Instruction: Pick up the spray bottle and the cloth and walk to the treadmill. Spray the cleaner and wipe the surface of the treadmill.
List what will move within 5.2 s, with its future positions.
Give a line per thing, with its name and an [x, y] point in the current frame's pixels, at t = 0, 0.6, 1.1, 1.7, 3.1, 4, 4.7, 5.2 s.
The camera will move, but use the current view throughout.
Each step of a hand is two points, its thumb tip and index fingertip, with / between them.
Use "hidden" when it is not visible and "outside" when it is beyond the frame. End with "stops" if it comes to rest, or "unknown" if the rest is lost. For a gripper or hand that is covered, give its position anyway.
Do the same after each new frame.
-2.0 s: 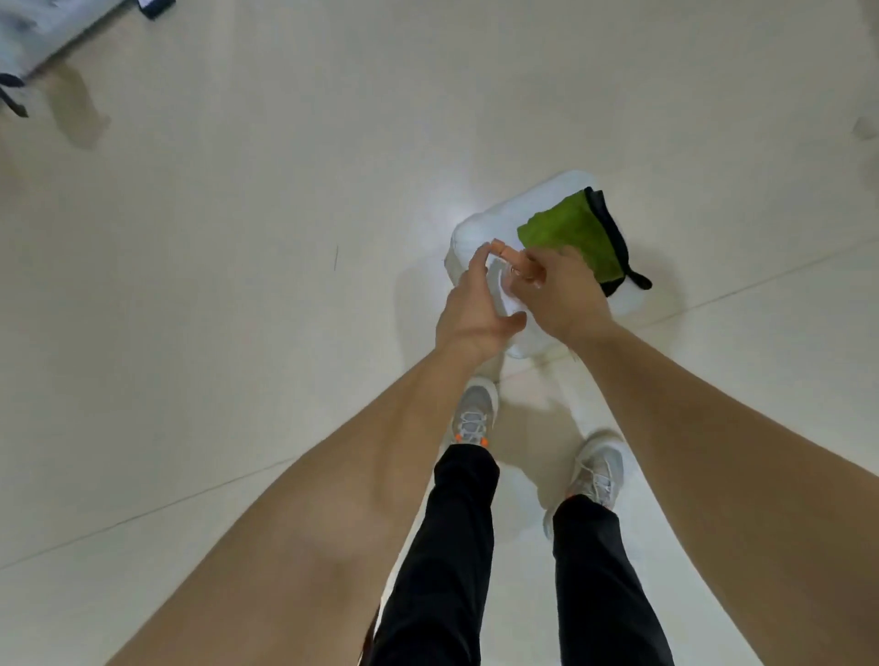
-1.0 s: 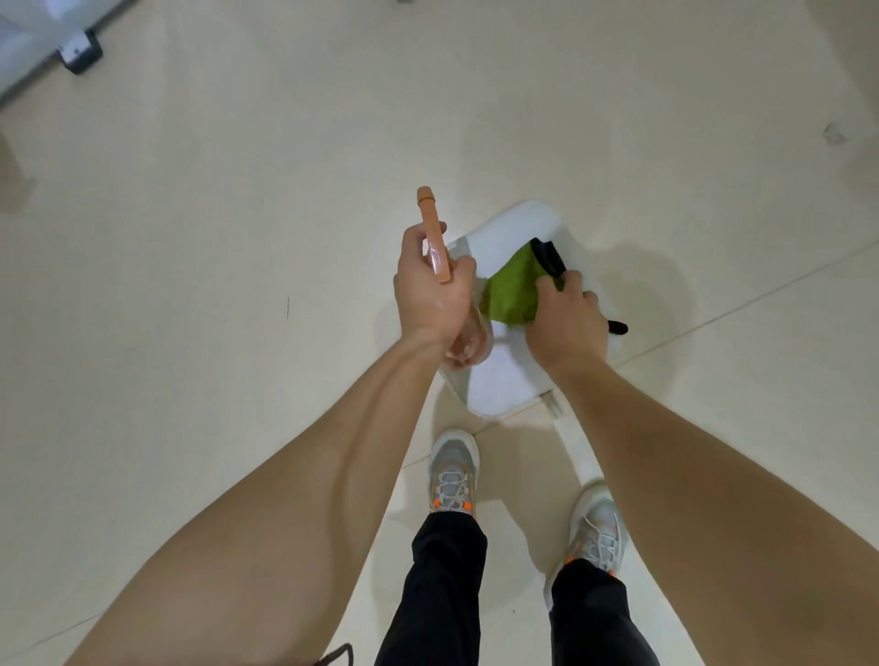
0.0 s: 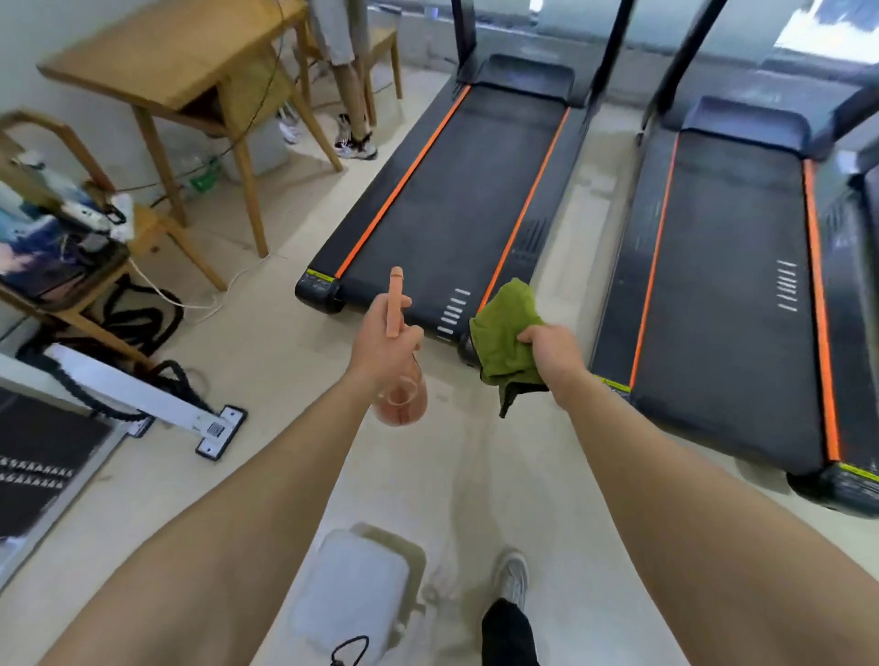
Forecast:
pink spray bottle: [400, 371] [473, 196] [447, 75] [473, 42] [474, 92] [467, 103] [467, 106] [459, 106]
green cloth with black trim: [508, 341] [562, 174] [519, 56] [518, 44] [511, 85] [512, 102] [506, 104] [492, 90]
left hand: [412, 335]/[413, 295] [489, 158]/[488, 135] [464, 49]/[468, 34] [481, 31]/[487, 17] [480, 78]/[481, 71] [477, 90]/[477, 95] [478, 94]/[478, 99] [467, 95]/[467, 98]
right hand: [520, 338]/[517, 339] [575, 157]/[578, 161] [530, 48]/[528, 49] [526, 47]/[522, 46] [517, 88]/[516, 90] [498, 113]/[508, 106] [498, 114]/[502, 109] [481, 96]/[480, 92]

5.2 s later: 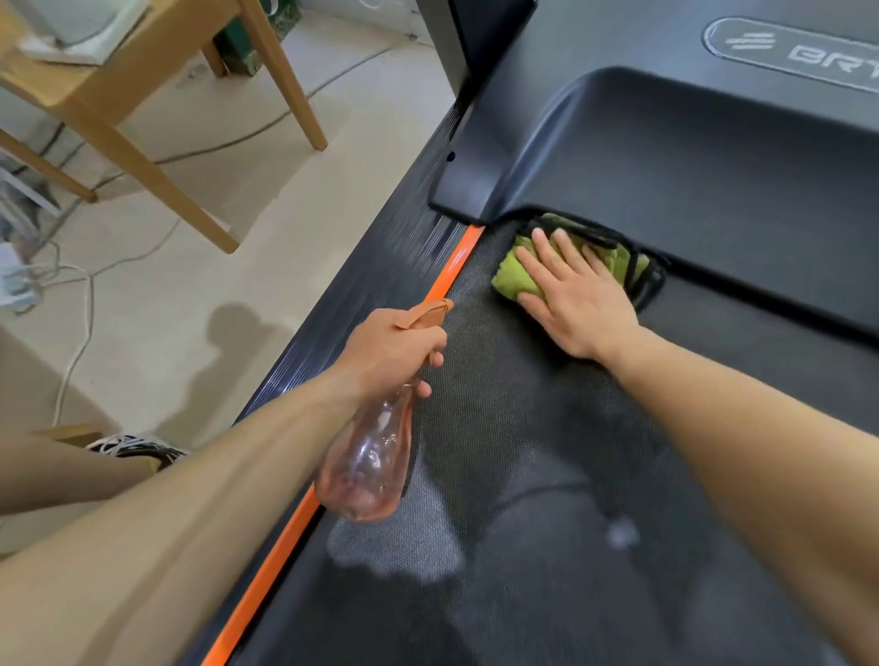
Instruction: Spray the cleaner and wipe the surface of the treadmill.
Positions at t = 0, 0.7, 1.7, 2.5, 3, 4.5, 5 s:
pink spray bottle: [385, 423] [395, 421] [334, 521] [323, 468] [352, 490] [479, 480] [494, 433]
green cloth with black trim: [577, 265] [621, 371] [629, 408] [494, 364] [476, 445] [803, 568] [729, 354]
left hand: [437, 344]/[440, 357] [454, 346]/[461, 353] [403, 434]/[391, 444] [388, 386]/[394, 376] [424, 410]/[447, 386] [589, 449]/[569, 438] [586, 384]/[567, 390]
right hand: [520, 297]/[522, 252] [559, 405]/[584, 351] [567, 433]/[589, 383] [462, 415]/[447, 361] [457, 512]/[434, 452] [718, 587]/[739, 529] [660, 381]/[663, 330]

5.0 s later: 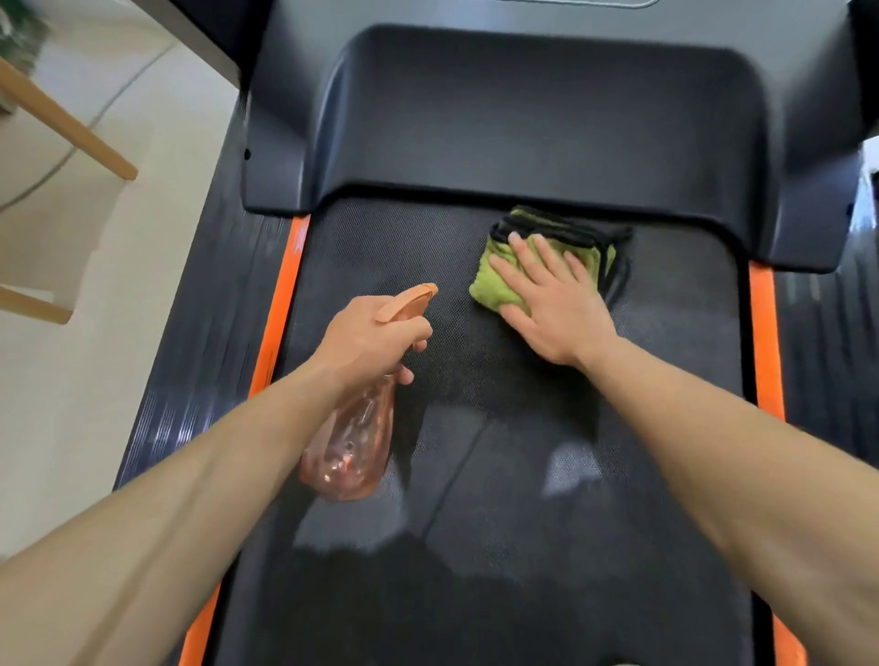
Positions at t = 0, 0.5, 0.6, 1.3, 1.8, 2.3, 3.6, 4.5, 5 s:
pink spray bottle: [363, 409] [378, 412] [401, 401] [484, 378] [545, 368] [523, 368] [546, 450] [449, 434] [500, 446]
green cloth with black trim: [549, 265] [523, 322] [602, 283] [645, 427] [650, 454] [654, 413] [674, 437] [652, 426] [577, 534]
left hand: [426, 336]/[421, 346] [439, 336]/[434, 343] [460, 332]/[452, 343] [559, 328]/[550, 334] [633, 342]/[621, 343] [608, 331]/[601, 341] [638, 412]/[626, 423] [528, 380]/[524, 389] [578, 381]/[583, 396]
right hand: [505, 308]/[496, 262] [500, 377]/[481, 326] [551, 325]/[554, 278] [593, 473]/[596, 414] [606, 505]/[606, 441] [605, 455]/[608, 395] [621, 580]/[645, 484] [578, 485]/[589, 423] [566, 583]/[526, 552]

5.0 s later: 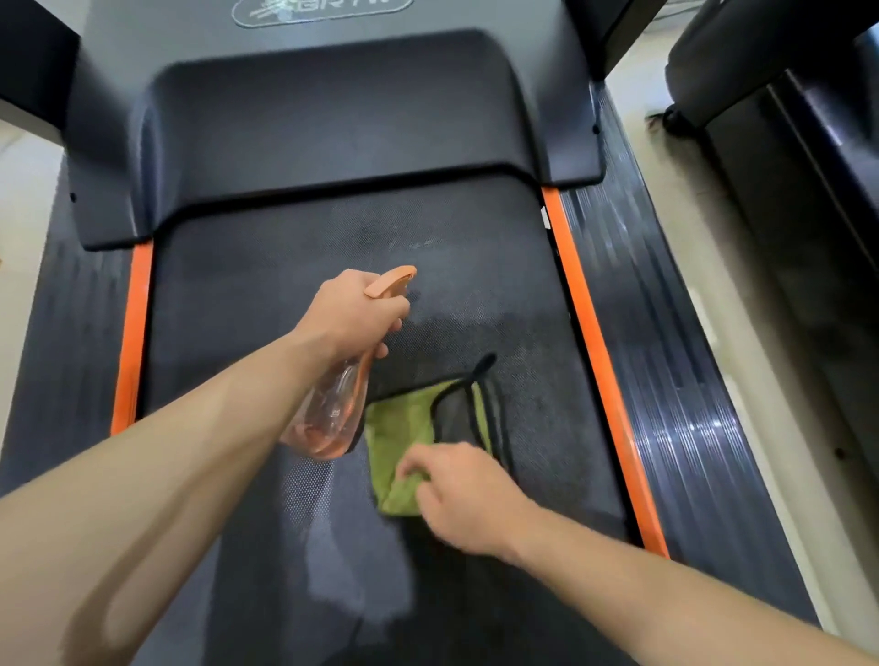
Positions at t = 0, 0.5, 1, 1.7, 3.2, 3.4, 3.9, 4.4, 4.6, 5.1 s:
pink spray bottle: [341, 382] [339, 386] [388, 357] [315, 409] [194, 455] [178, 483] [154, 571] [116, 649] outside outside
green cloth with black trim: [433, 442] [485, 374] [509, 383] [490, 409] [375, 236] [323, 318] [351, 460] [368, 421] [337, 457] [344, 449]
left hand: [396, 309]/[402, 319] [398, 320]/[399, 330] [460, 308]/[453, 315] [380, 347]/[370, 356] [229, 361]/[239, 368] [212, 387]/[231, 380] [200, 469]/[216, 467] [143, 527]/[159, 530] [140, 548]/[139, 568] [157, 609]/[171, 600]
right hand: [424, 483]/[397, 474] [447, 392]/[469, 334] [486, 399]/[505, 354] [469, 429]/[477, 379] [348, 260]/[367, 221] [298, 357]/[305, 314] [341, 502]/[338, 443] [338, 461]/[325, 404] [307, 499]/[291, 442] [314, 477]/[312, 422]

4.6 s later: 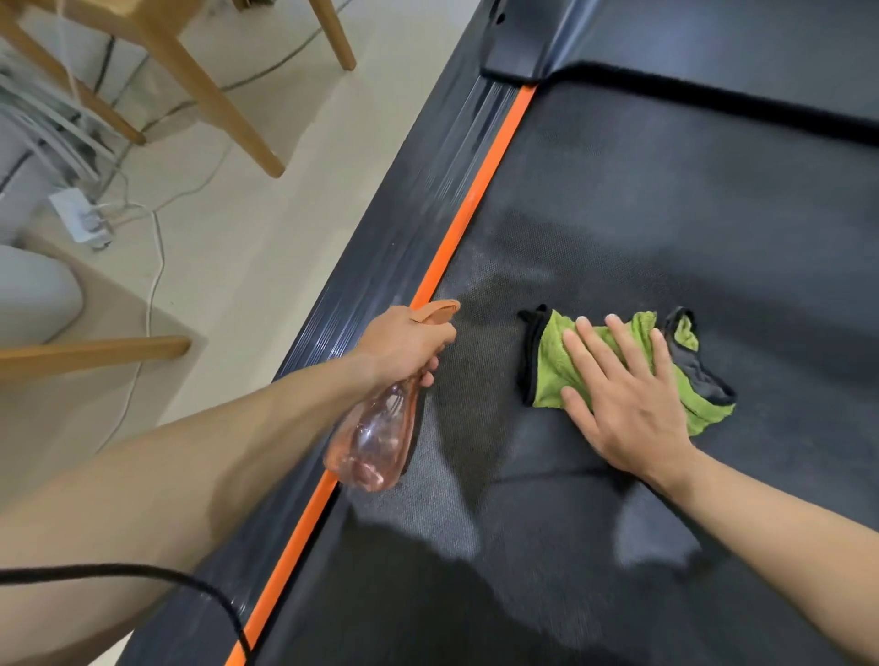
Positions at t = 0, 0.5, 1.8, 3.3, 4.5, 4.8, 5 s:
pink spray bottle: [385, 409] [370, 460] [333, 472] [619, 460] [677, 444] [624, 445] [588, 464]
green cloth with black trim: [621, 365] [632, 363] [502, 408] [696, 582] [702, 581] [704, 594] [664, 651]
left hand: [448, 337]/[441, 351] [444, 388]/[440, 387] [396, 384]/[404, 389] [752, 449]/[718, 453] [801, 467]/[776, 464] [741, 466]/[709, 458] [692, 484]/[670, 476]
right hand: [571, 382]/[581, 328] [589, 369]/[610, 323] [464, 448]/[447, 400] [642, 599]/[667, 529] [642, 596]/[670, 530] [639, 601]/[667, 540] outside/[614, 600]

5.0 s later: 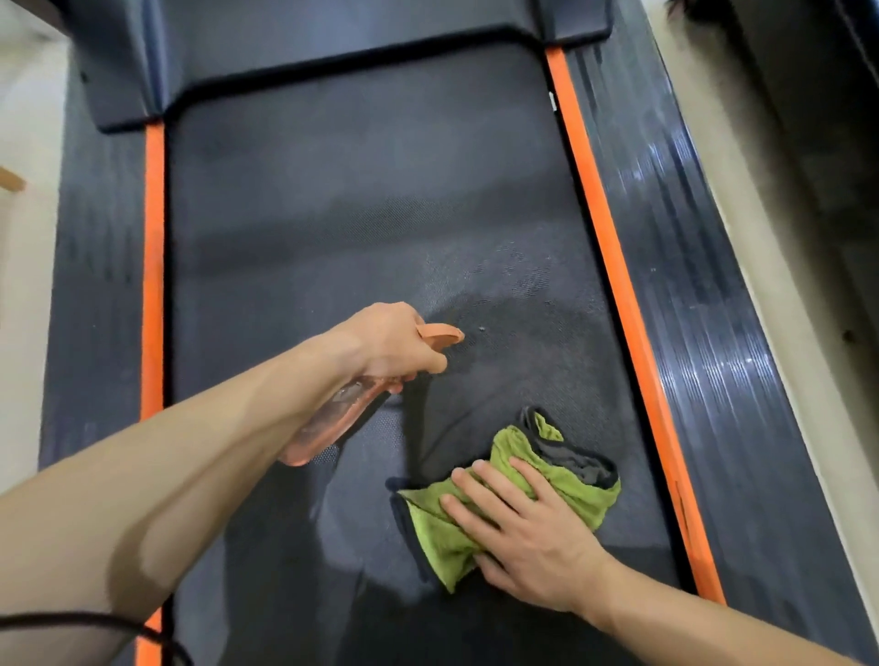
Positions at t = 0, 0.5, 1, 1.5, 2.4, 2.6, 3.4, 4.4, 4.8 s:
pink spray bottle: [350, 401] [301, 414] [309, 426] [292, 449] [264, 510] [235, 533] outside outside outside
green cloth with black trim: [508, 500] [520, 250] [512, 283] [517, 389] [487, 483] [487, 488] [394, 493] [321, 576] [377, 553]
left hand: [432, 363]/[420, 368] [373, 338]/[363, 351] [372, 354]/[363, 366] [372, 377]/[360, 387] [356, 437]/[333, 443] [331, 457]/[309, 464] [203, 559]/[192, 569] outside outside
right hand: [485, 553]/[454, 491] [479, 266]/[489, 221] [479, 314]/[470, 268] [492, 431]/[465, 382] [456, 537]/[433, 479] [456, 545]/[432, 487] [382, 551]/[341, 517] [322, 655]/[271, 619] [380, 627]/[349, 567]

